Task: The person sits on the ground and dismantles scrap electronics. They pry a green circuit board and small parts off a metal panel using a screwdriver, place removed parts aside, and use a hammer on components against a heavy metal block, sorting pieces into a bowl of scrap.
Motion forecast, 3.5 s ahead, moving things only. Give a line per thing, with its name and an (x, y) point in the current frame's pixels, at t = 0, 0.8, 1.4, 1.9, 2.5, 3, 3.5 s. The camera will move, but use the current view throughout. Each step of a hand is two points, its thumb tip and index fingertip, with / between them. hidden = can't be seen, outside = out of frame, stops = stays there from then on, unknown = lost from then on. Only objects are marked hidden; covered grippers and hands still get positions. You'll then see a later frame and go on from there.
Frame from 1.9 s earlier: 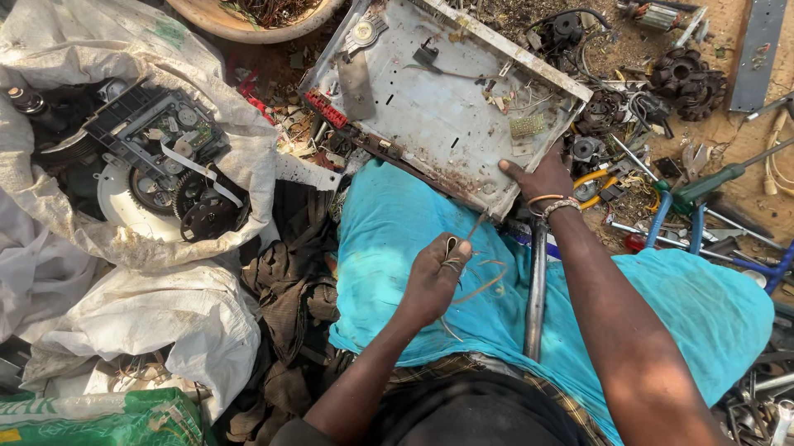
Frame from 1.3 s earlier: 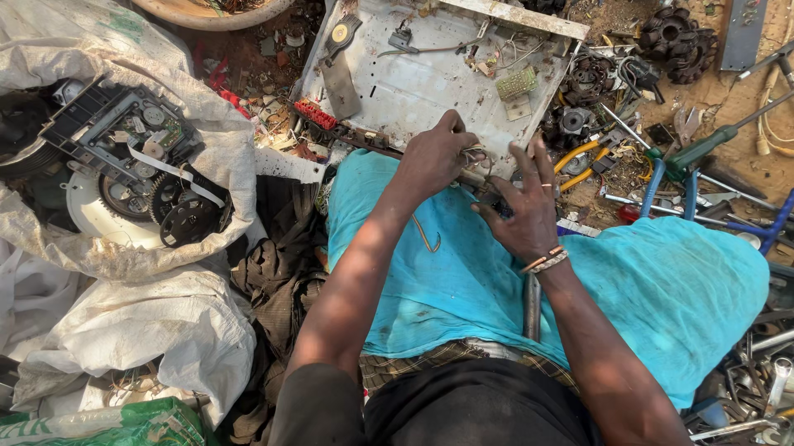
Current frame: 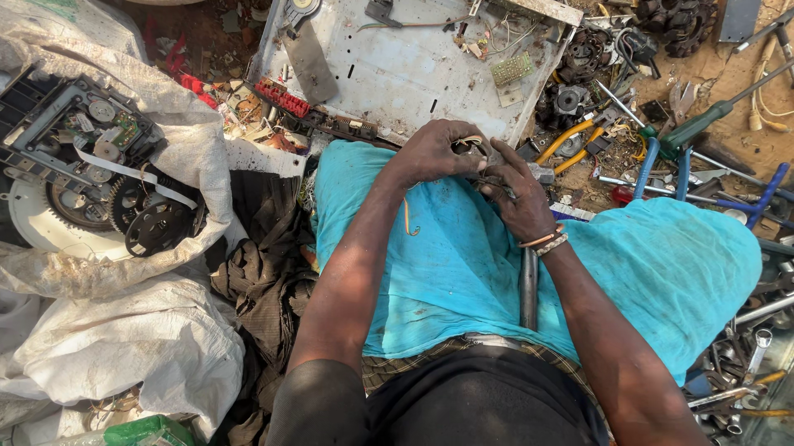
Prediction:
bundle of thin wires: (471, 147) (485, 146) (482, 145) (477, 144) (476, 134) (482, 133) (476, 131)
blue-handled snips: (667, 149) (667, 149) (667, 149) (667, 149) (648, 150) (662, 146) (587, 189)
left hand: (483, 165)/(482, 152) (499, 152)/(494, 138) (494, 152)/(488, 137) (488, 152)/(479, 143) (495, 144)/(487, 140) (504, 145)/(497, 142) (497, 144)/(486, 145)
right hand: (478, 194)/(484, 171) (479, 181)/(468, 182) (478, 181)/(467, 187) (472, 184)/(461, 194) (644, 158)/(687, 168) (664, 158)/(673, 138) (614, 219)/(606, 154)

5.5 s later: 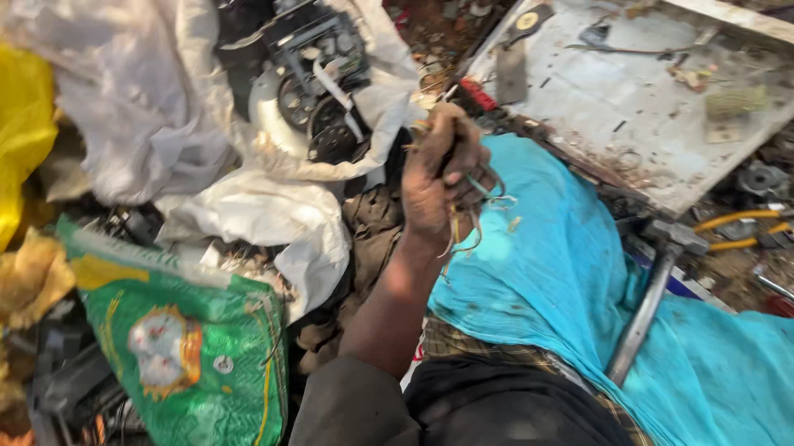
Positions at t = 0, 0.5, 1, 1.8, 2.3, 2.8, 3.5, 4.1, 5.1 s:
grey metal chassis panel: (639, 99) (639, 99) (639, 99) (625, 99) (657, 119) (661, 94) (630, 90) (634, 86) (631, 81)
bundle of thin wires: (465, 186) (171, 293) (251, 264) hidden hidden hidden hidden hidden hidden
short grey cable: (633, 51) (633, 51) (633, 51) (633, 51) (633, 51) (682, 72) (720, 78) (772, 100) (734, 79)
left hand: (432, 123)/(451, 141) (160, 281)/(176, 273) (257, 259)/(234, 262) (474, 414)/(476, 409) (579, 245)/(572, 237) (706, 104)/(720, 81) (723, 93)/(695, 109) (770, 123)/(760, 115) (743, 91)/(744, 72)

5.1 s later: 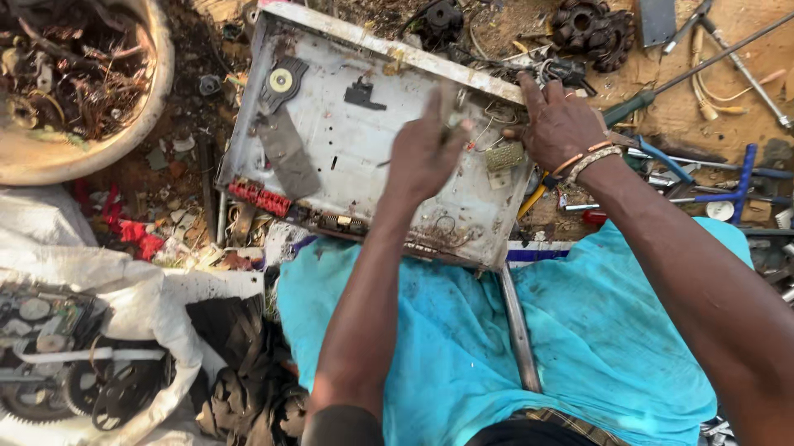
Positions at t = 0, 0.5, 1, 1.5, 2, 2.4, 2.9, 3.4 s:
grey metal chassis panel: (378, 139) (379, 144) (373, 150) (373, 146) (393, 163) stops
short grey cable: (444, 121) (538, 124) (532, 114) (450, 165) (444, 267) (430, 264) (370, 253) (353, 277)
left hand: (459, 123)/(449, 102) (495, 130)/(489, 123) (495, 127)/(483, 125) (434, 154)/(418, 140) (441, 232)/(438, 220) (412, 197)/(401, 196) (389, 187)/(398, 185) (400, 197)/(403, 206)
right hand: (509, 134)/(528, 75) (519, 142)/(529, 73) (512, 138)/(526, 75) (503, 140)/(527, 71) (510, 222)/(513, 203) (471, 269)/(470, 260) (445, 250)/(440, 235) (431, 238)/(436, 228)

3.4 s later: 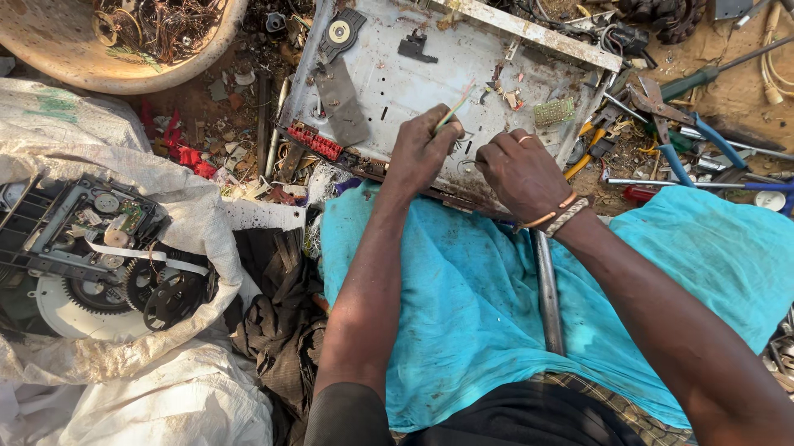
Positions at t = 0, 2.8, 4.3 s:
left hand: (457, 123)/(457, 136) (413, 184)/(405, 170) (517, 131)/(517, 72)

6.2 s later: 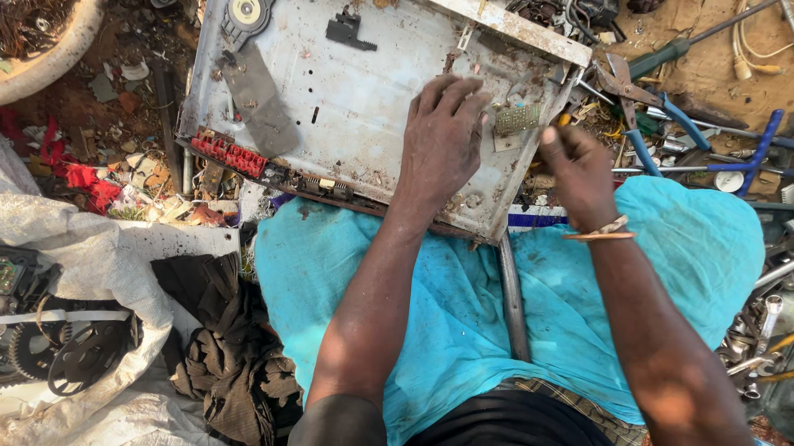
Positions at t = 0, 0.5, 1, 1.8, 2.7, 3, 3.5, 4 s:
grey metal chassis panel: (378, 109) (381, 98) (377, 23) (195, 103) (207, 26) (226, 20) (309, 41) (309, 40)
blue-handled snips: (645, 109) (645, 109) (645, 109) (645, 109) (660, 127) (679, 120) (724, 129) outside
short green-handled screwdriver: (627, 109) (627, 109) (627, 109) (627, 109) (627, 109) (627, 109) (645, 101) (577, 210)
left hand: (476, 125)/(485, 99) (504, 160)/(509, 132) (480, 75)/(478, 42) (98, 313)/outside outside outside outside outside
right hand: (543, 133)/(540, 130) (527, 153)/(507, 152) (554, 188)/(526, 84) (438, 278)/(419, 255) (704, 132)/(708, 123) (621, 144)/(626, 130) (643, 128)/(648, 121) (605, 259)/(575, 205)

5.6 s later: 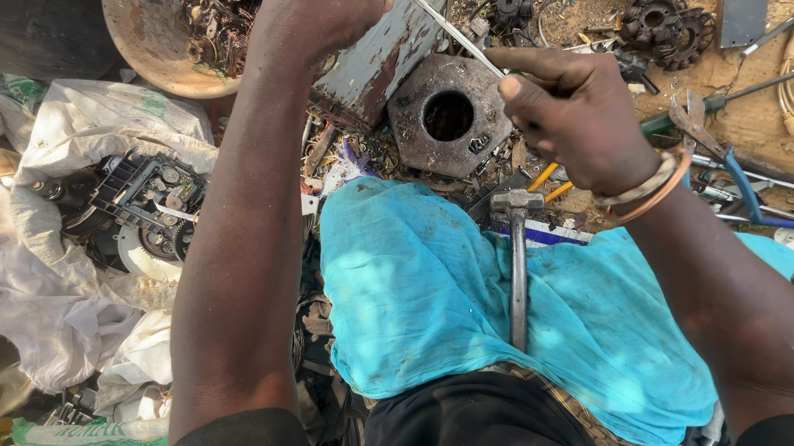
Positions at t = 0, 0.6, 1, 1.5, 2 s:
left hand: outside/(365, 4) (369, 13)/(359, 23) (360, 10)/(355, 15) (361, 7)/(354, 9) (370, 3)/(354, 8)
right hand: (506, 87)/(505, 44) (489, 96)/(494, 61) (494, 96)/(497, 53) (508, 85)/(519, 53) (520, 80)/(522, 59)

